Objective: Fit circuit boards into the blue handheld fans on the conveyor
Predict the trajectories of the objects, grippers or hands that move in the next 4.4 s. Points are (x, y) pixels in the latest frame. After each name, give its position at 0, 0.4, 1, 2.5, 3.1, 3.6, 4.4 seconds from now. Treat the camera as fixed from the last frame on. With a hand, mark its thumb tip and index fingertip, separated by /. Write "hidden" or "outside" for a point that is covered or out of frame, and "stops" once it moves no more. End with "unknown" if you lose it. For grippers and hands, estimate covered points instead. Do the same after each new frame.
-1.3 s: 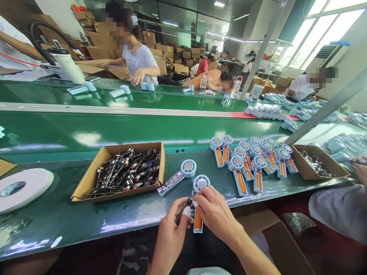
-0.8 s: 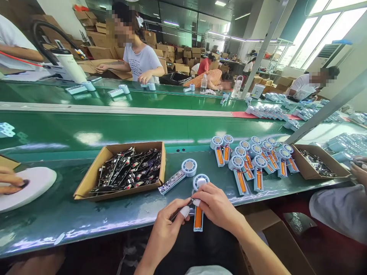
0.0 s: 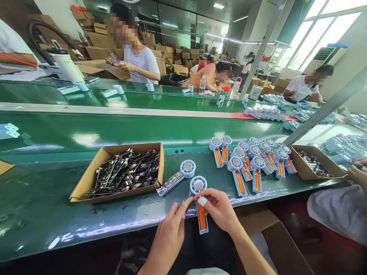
black circuit board: (185, 205) (183, 211) (188, 204) (193, 214) (213, 219) (213, 207) (198, 216)
left hand: (179, 216)/(193, 198) (182, 214)/(187, 196) (186, 215)/(194, 205) (195, 215)/(200, 198) (202, 207)/(200, 201) (196, 203)/(197, 194) (196, 209)/(197, 196)
right hand: (198, 199)/(194, 201) (197, 201)/(194, 204) (200, 200)/(195, 206) (198, 194)/(195, 196) (205, 203)/(203, 201) (211, 204)/(213, 194) (201, 203)/(209, 227)

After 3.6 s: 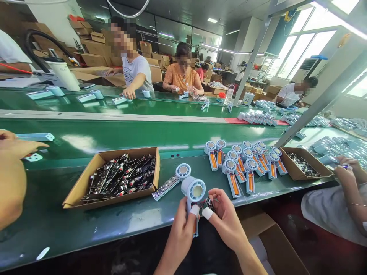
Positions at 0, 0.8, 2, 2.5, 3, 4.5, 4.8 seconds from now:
blue handheld fan: (194, 200) (191, 199) (185, 194) (202, 182) (177, 159) (204, 128) (204, 128)
blue handheld fan with board: (175, 179) (175, 179) (175, 179) (178, 177) (175, 169) (198, 132) (198, 132)
blue handheld fan: (220, 151) (220, 151) (220, 151) (220, 151) (220, 151) (213, 165) (214, 166)
black circuit board: hidden (189, 206) (190, 211) (206, 192) (177, 163) (206, 133) (206, 133)
left hand: (191, 206)/(192, 198) (191, 211)/(192, 199) (185, 205)/(186, 196) (174, 183)/(177, 185) (167, 185)/(178, 186) (147, 160)/(144, 158) (146, 160)/(145, 161)
right hand: (205, 205)/(207, 196) (195, 204)/(203, 228) (200, 218)/(190, 194) (212, 199)/(204, 182) (185, 174)/(187, 171) (206, 186)/(203, 188) (216, 183)/(214, 177)

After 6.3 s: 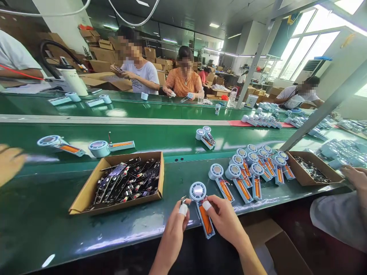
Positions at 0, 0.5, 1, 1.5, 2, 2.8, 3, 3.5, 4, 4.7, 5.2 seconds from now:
black circuit board: (183, 206) (177, 212) (185, 213) (180, 213) (183, 214) (189, 212) (189, 214) (189, 214) (183, 212) (186, 217) (188, 212)
left hand: (185, 205)/(190, 202) (179, 210)/(184, 213) (197, 207)/(194, 219) (193, 207)/(192, 217) (188, 213)/(189, 221) (187, 218)/(192, 225) (183, 220)/(191, 223) (187, 217)/(188, 229) (179, 217)/(186, 200) (183, 210)/(189, 213) (187, 211)/(186, 207)
right hand: (204, 202)/(203, 209) (205, 206)/(197, 206) (206, 212)/(193, 216) (199, 212)/(190, 209) (201, 209)/(193, 213) (198, 209)/(195, 219) (197, 208)/(193, 217) (197, 207)/(189, 213) (215, 211)/(208, 204) (195, 211)/(188, 214) (199, 206)/(192, 209)

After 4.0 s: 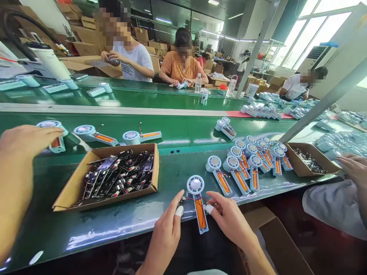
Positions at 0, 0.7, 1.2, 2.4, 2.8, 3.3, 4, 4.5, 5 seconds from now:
black circuit board: (180, 205) (183, 210) (184, 205) (175, 209) (182, 207) (179, 209) (180, 216) (180, 214) (182, 211)
left hand: (176, 209)/(183, 193) (180, 204)/(186, 206) (183, 205)/(183, 199) (178, 208)/(183, 196) (177, 214)/(190, 201) (175, 214)/(184, 198) (181, 214)/(187, 204) (182, 214)/(190, 204) (187, 217)/(194, 203)
right hand: (213, 203)/(206, 196) (191, 204)/(184, 208) (195, 199)/(189, 202) (203, 196)/(196, 192) (203, 200)/(196, 201) (195, 203)/(187, 204) (199, 203)/(189, 204) (195, 203)/(186, 203) (193, 203)/(189, 207)

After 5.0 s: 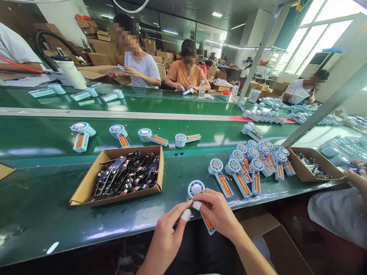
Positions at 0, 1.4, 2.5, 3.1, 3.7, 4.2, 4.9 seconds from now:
blue handheld fan: (199, 200) (191, 204) (189, 201) (185, 191) (189, 176) stops
blue handheld fan: (219, 174) (219, 174) (219, 174) (219, 174) (219, 174) (213, 183) (208, 193)
black circuit board: (185, 212) (192, 222) (202, 217) (190, 200) (176, 184) stops
black circuit board: hidden hidden hidden hidden hidden (127, 156) (183, 207)
left hand: (190, 217)/(197, 204) (190, 205)/(193, 202) (190, 204)/(191, 199) (187, 199)/(191, 192) (147, 171)/(158, 167) (120, 153)/(130, 148) (186, 208)/(189, 200)
right hand: (195, 204)/(191, 207) (195, 237)/(204, 238) (200, 225)/(198, 205) (197, 217)/(191, 194) (210, 192)/(207, 177) (220, 193)/(212, 185) (223, 202)/(216, 191)

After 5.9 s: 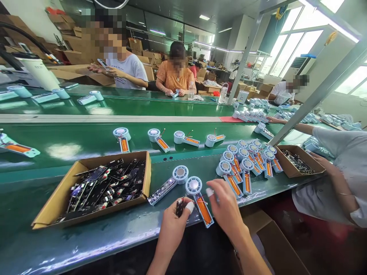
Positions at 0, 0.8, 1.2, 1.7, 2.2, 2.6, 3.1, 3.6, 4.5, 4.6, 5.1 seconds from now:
blue handheld fan: (198, 197) (195, 190) (194, 189) (194, 195) stops
left hand: (193, 202)/(193, 205) (193, 203)/(191, 208) (196, 202)/(188, 211) (188, 204)/(185, 213) (184, 214)/(190, 212) (184, 212)/(190, 214) (178, 211)/(179, 206) (179, 218)/(182, 219) (182, 212)/(183, 202) (183, 212)/(184, 204) (180, 214)/(187, 208)
right hand: (209, 190)/(201, 184) (200, 204)/(189, 189) (197, 204)/(188, 187) (196, 201)/(190, 204) (197, 203)/(190, 207) (194, 201)/(189, 203) (205, 201)/(200, 201) (187, 201)/(184, 200) (194, 200)/(187, 203) (194, 200)/(187, 205) (190, 203)/(183, 205)

